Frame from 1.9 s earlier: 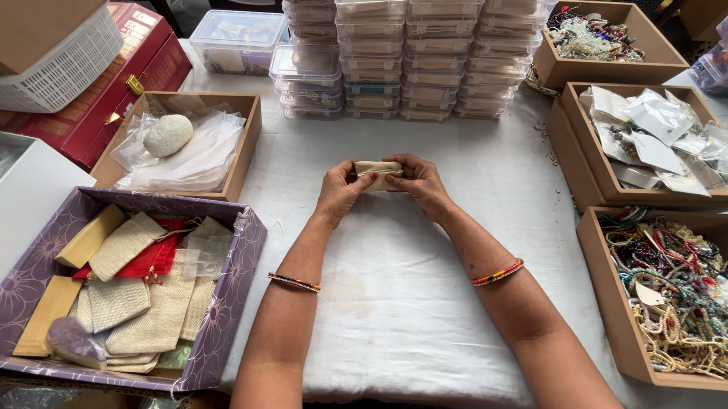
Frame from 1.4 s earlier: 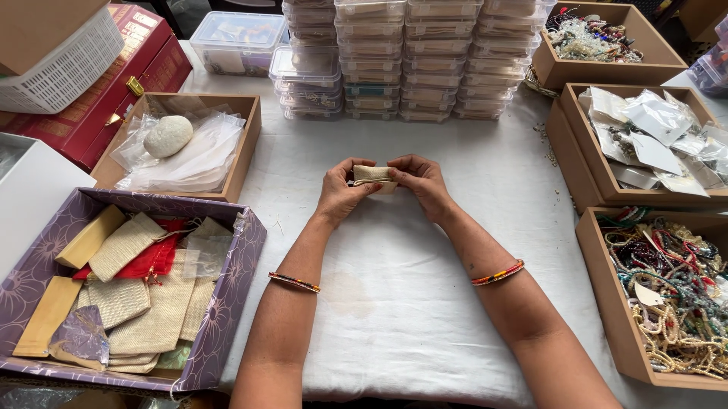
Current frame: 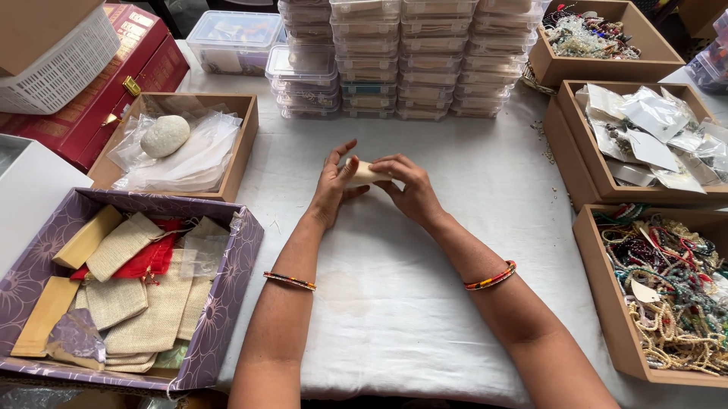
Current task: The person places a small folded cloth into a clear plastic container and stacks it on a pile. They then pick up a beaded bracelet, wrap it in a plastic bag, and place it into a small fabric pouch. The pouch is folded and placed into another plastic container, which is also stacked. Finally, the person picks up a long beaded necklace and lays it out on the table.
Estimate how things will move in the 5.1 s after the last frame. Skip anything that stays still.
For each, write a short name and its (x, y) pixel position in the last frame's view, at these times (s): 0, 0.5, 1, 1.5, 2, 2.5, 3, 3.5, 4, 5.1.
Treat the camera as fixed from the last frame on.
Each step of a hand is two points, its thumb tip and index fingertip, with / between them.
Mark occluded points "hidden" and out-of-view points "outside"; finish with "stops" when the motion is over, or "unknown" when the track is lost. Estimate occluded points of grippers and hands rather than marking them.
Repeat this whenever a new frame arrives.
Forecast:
left hand: (360, 160)/(354, 143) (376, 172)/(372, 170) (364, 162)/(370, 164) (377, 175)/(371, 161) (382, 186)/(373, 175) (373, 171)/(367, 165) (374, 177)/(367, 166) (376, 176)/(368, 168) (369, 170)/(360, 162) (367, 170)/(366, 146)
right hand: (374, 183)/(369, 168) (385, 169)/(382, 165) (390, 162)/(382, 163) (395, 160)/(392, 153) (387, 173)/(387, 159) (381, 175)/(382, 165) (378, 181)/(381, 167) (385, 173)/(384, 166) (384, 168)/(386, 156) (380, 176)/(383, 160)

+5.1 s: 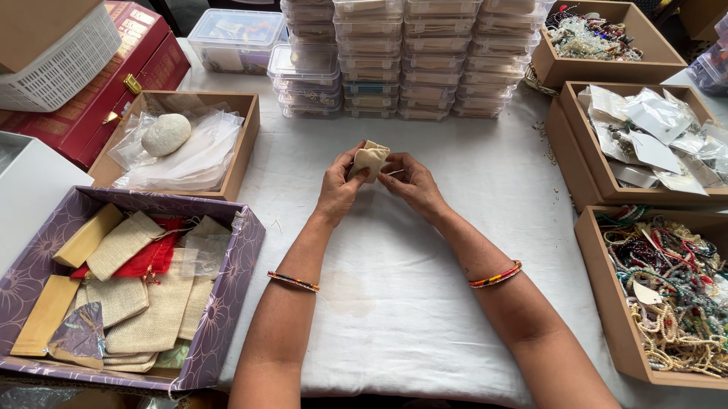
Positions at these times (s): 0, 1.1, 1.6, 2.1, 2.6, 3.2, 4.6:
small beige fabric pouch: (370, 160) (377, 169) (374, 169) (381, 168) (375, 174) (379, 176) (379, 192)
left hand: (368, 170)/(367, 145) (379, 179)/(369, 159) (368, 165)/(354, 146) (379, 173)/(371, 159) (376, 168)/(372, 167) (374, 170)/(369, 161) outside
right hand: (381, 175)/(385, 159) (391, 164)/(393, 156) (374, 182)/(387, 152) (385, 176)/(383, 163) (375, 181)/(385, 172) (376, 175)/(380, 160) (380, 193)/(379, 175)

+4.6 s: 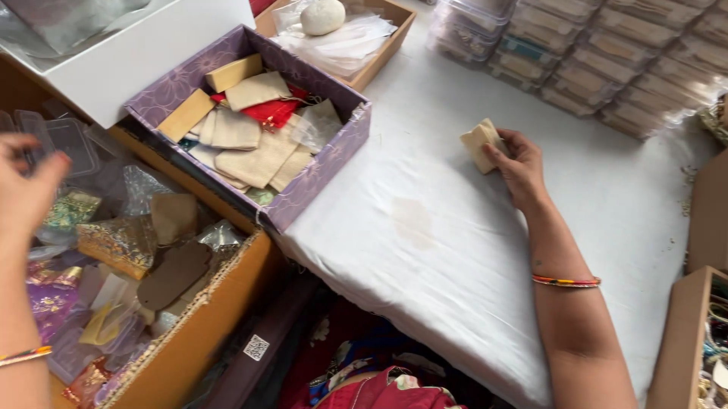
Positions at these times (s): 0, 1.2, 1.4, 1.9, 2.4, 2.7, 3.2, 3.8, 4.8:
clear plastic bag of brown cards: (182, 276) (182, 276) (182, 276) (203, 292) (191, 290) (186, 289) (194, 280) stops
left hand: (66, 160)/(38, 142) (137, 242)/(111, 223) (121, 230)/(105, 213) (240, 268)/(230, 221) (220, 240)/(224, 228) (202, 244)/(211, 232) (117, 296)/(108, 281) (143, 254)/(131, 229) (30, 199)/(26, 198)

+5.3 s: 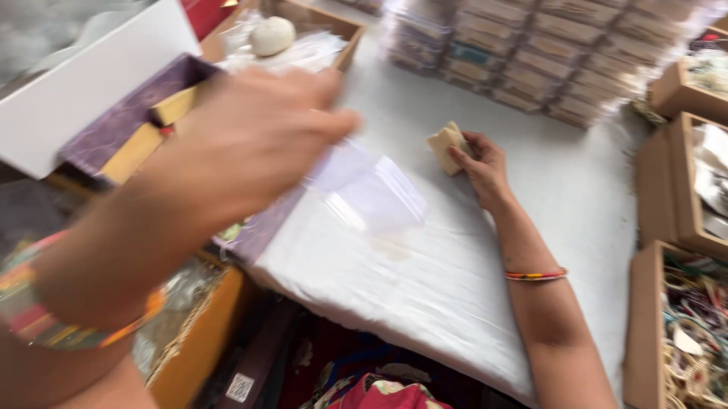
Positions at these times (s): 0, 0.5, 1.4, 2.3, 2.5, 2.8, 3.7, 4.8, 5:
small beige fabric pouch: (449, 148) (451, 143) (454, 133) (447, 161) (447, 161) hidden hidden hidden hidden
clear plastic container with hinged lid: (370, 191) (463, 160) (436, 149) (447, 156) (447, 160) (443, 167) (448, 150) outside outside
left hand: (312, 140)/(327, 132) (474, 137)/(482, 103) (423, 128)/(423, 117) (443, 169)/(422, 90) (443, 171)/(429, 102) (428, 208)/(445, 156) (444, 149)/(451, 127) (460, 134)/(438, 146) (463, 135)/(441, 148)
right hand: (452, 148)/(457, 134) (483, 132)/(496, 122) (462, 143)/(466, 132) (473, 140)/(504, 115) (503, 135)/(502, 122) (461, 150)/(462, 154) (459, 154)/(464, 131) outside outside

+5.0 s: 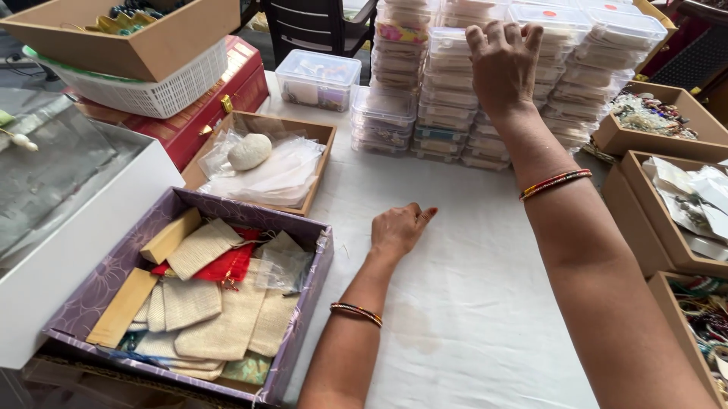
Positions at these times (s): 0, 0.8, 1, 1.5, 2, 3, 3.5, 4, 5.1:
long green beaded necklace: hidden hidden hidden hidden hidden outside outside hidden (467, 207)
left hand: (438, 210)/(419, 223) (437, 221)/(422, 220) (431, 227)/(417, 221) (415, 231)/(405, 221) (408, 232)/(400, 222) (413, 235)/(405, 224) (414, 235)/(405, 225) (391, 196)/(397, 196) (361, 200)/(353, 170)
right hand: (482, 46)/(479, 39) (569, 134)/(571, 118) (720, 211)/outside outside outside outside outside unknown

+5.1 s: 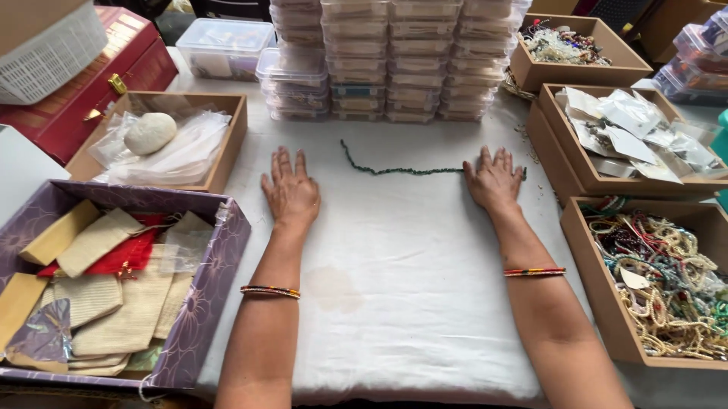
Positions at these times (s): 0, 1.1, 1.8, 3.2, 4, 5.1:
long green beaded necklace: (419, 172) (409, 181) (407, 181) (399, 181) (407, 180) (405, 171)
left hand: (311, 178)/(299, 149) (317, 176)/(304, 178) (359, 190)/(339, 163) (302, 172)/(302, 167) (339, 177)/(328, 152) (310, 170)/(311, 169)
right hand: (460, 164)/(480, 146) (502, 172)/(495, 167) (456, 177)/(474, 155) (496, 172)/(487, 167) (485, 167)/(481, 151) (506, 171)/(495, 167)

